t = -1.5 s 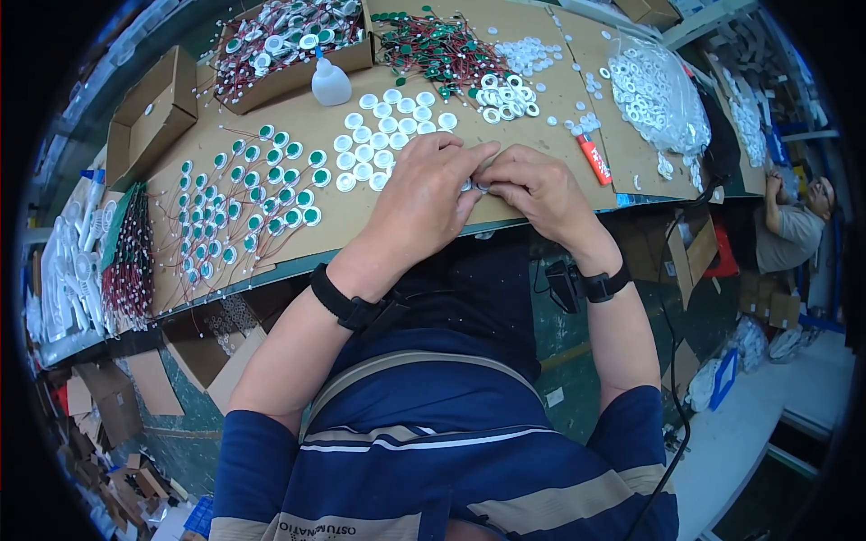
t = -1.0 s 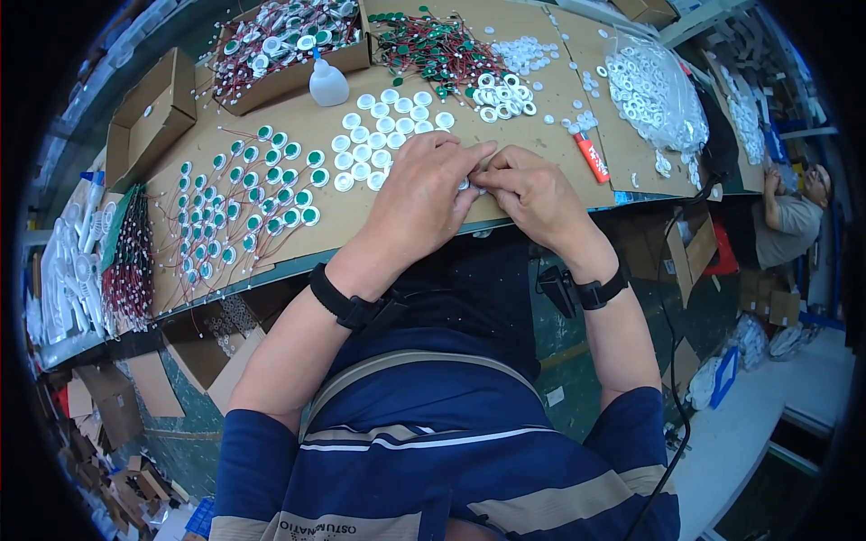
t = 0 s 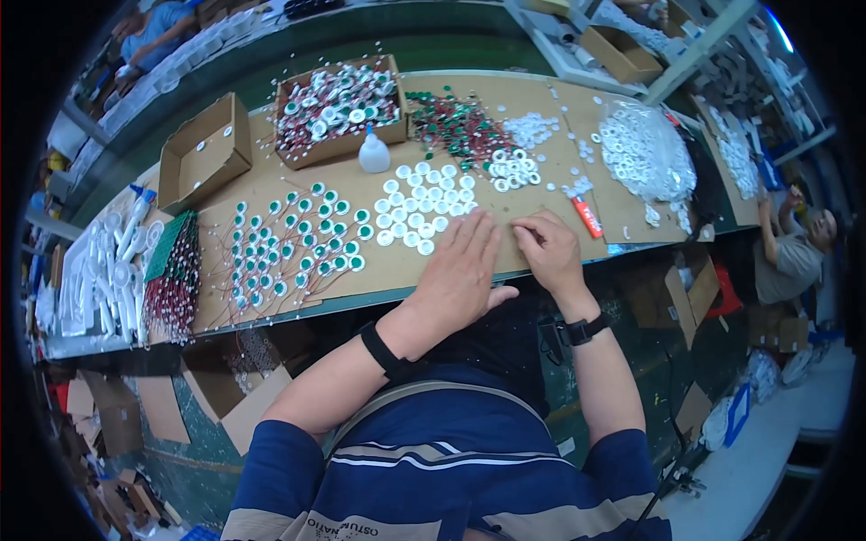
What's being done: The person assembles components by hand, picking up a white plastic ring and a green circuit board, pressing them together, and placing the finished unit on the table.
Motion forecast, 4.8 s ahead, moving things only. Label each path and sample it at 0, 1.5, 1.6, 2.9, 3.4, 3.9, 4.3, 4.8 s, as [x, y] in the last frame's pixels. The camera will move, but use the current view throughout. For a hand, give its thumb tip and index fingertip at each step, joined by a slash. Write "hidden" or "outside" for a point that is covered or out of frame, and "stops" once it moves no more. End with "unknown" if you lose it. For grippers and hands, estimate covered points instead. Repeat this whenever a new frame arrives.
small translucent plastic disc: hidden hidden hidden [535, 234] [513, 231] [506, 234] stops
left hand: [512, 293]/[498, 228] [502, 243]/[512, 231] [502, 240]/[511, 229] [494, 238]/[500, 217] [496, 234]/[516, 203] stops
right hand: [519, 230]/[516, 223] [531, 222]/[529, 215] [532, 224]/[529, 216] [536, 240]/[536, 224] [516, 238]/[517, 225] [507, 240]/[507, 227] stops

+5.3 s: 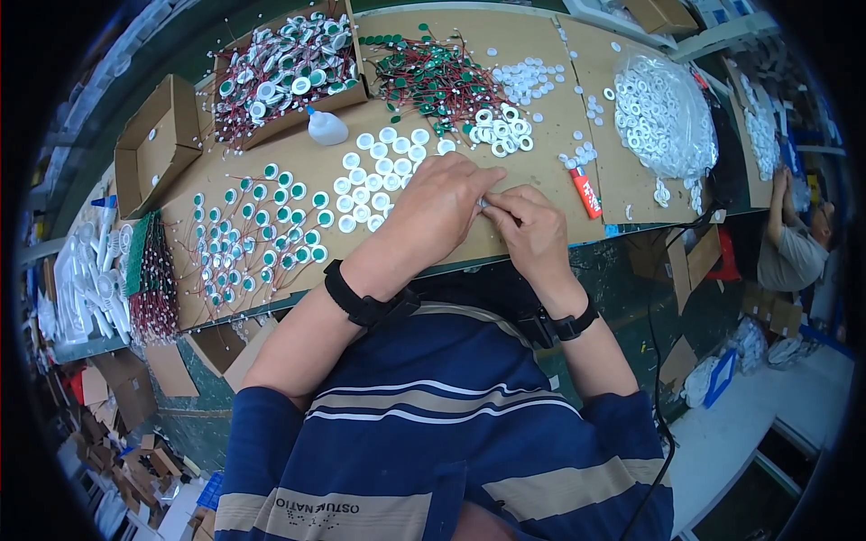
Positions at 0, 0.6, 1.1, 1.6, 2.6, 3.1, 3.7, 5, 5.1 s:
left hand: [473, 207]/[498, 173] [475, 203]/[497, 173] [474, 205]/[495, 171] [483, 213]/[492, 199] [519, 174]/[513, 165] [531, 175]/[525, 168] [539, 165]/[537, 146] [499, 198]/[496, 193] [496, 200]/[493, 195]
right hand: [490, 211]/[487, 197] [494, 208]/[487, 194] [491, 208]/[487, 194] [554, 175]/[556, 162] [531, 183]/[531, 175] [537, 182]/[538, 170] [536, 185]/[537, 171] [519, 198]/[521, 189] [519, 198]/[521, 188]

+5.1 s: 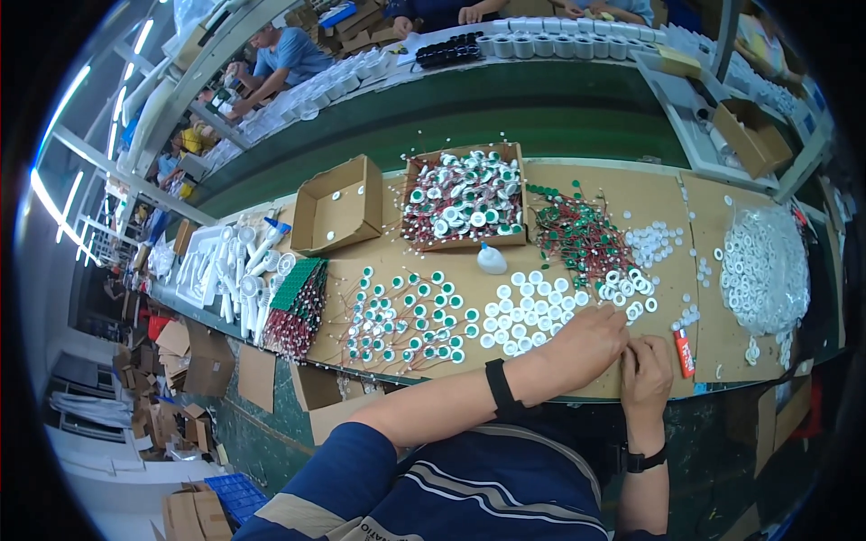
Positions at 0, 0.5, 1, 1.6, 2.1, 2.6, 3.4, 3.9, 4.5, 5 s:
small translucent plastic disc: hidden hidden hidden hidden hidden hidden [624, 349] [595, 360] hidden hidden
left hand: [609, 349]/[608, 344] [614, 354]/[616, 348] [634, 352]/[633, 350] [646, 367]/[650, 364] [587, 363]/[599, 357] [591, 368]/[601, 359] [579, 363]/[605, 338] [582, 364]/[614, 329] stops
right hand: [629, 350]/[632, 341] [639, 350]/[642, 341] [650, 338]/[654, 329] [662, 335]/[665, 333] [629, 328]/[630, 328] [631, 335]/[635, 332] [622, 357]/[625, 341] [600, 364]/[597, 348] stops

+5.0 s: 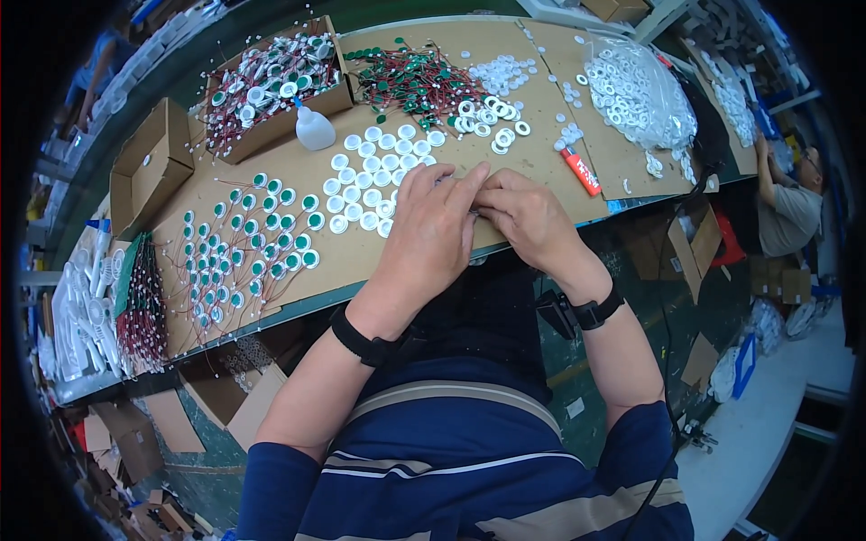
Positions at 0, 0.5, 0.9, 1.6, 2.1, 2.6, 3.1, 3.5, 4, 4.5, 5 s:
white plastic ring: [498, 146] [498, 146] [498, 146] [501, 147] [490, 186] [495, 190] [493, 197] [486, 208] stops
small translucent plastic disc: hidden hidden hidden hidden hidden [555, 143] [591, 133] [507, 205] stops
left hand: [465, 217]/[488, 166] [463, 220]/[484, 171] [462, 218]/[481, 175] [462, 216]/[475, 198] [469, 216]/[481, 184] [488, 230]/[496, 195] [477, 232]/[492, 200] [476, 220]/[487, 189] [476, 221]/[485, 196] [468, 219]/[491, 178] [467, 219]/[492, 177]
right hand: [482, 211]/[470, 199] [481, 213]/[468, 203] [485, 208]/[475, 199] [501, 147]/[495, 133] [510, 186]/[509, 176] [556, 148]/[556, 134] [590, 137]/[584, 126] [511, 211]/[509, 193] stops

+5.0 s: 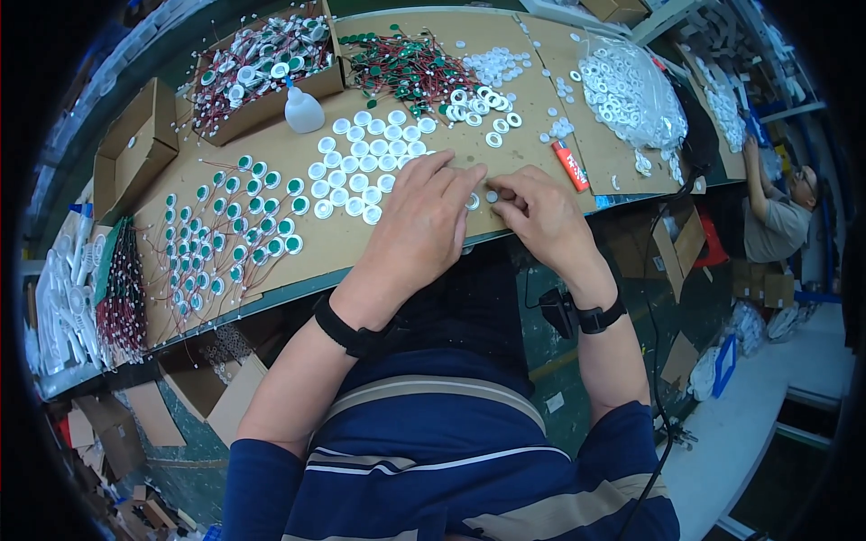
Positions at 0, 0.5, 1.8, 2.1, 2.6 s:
small translucent plastic disc: [491, 196] [482, 198] [474, 203] [473, 205] hidden
right hand: [499, 205]/[492, 184] [492, 204]/[484, 188] [483, 206]/[471, 192] stops

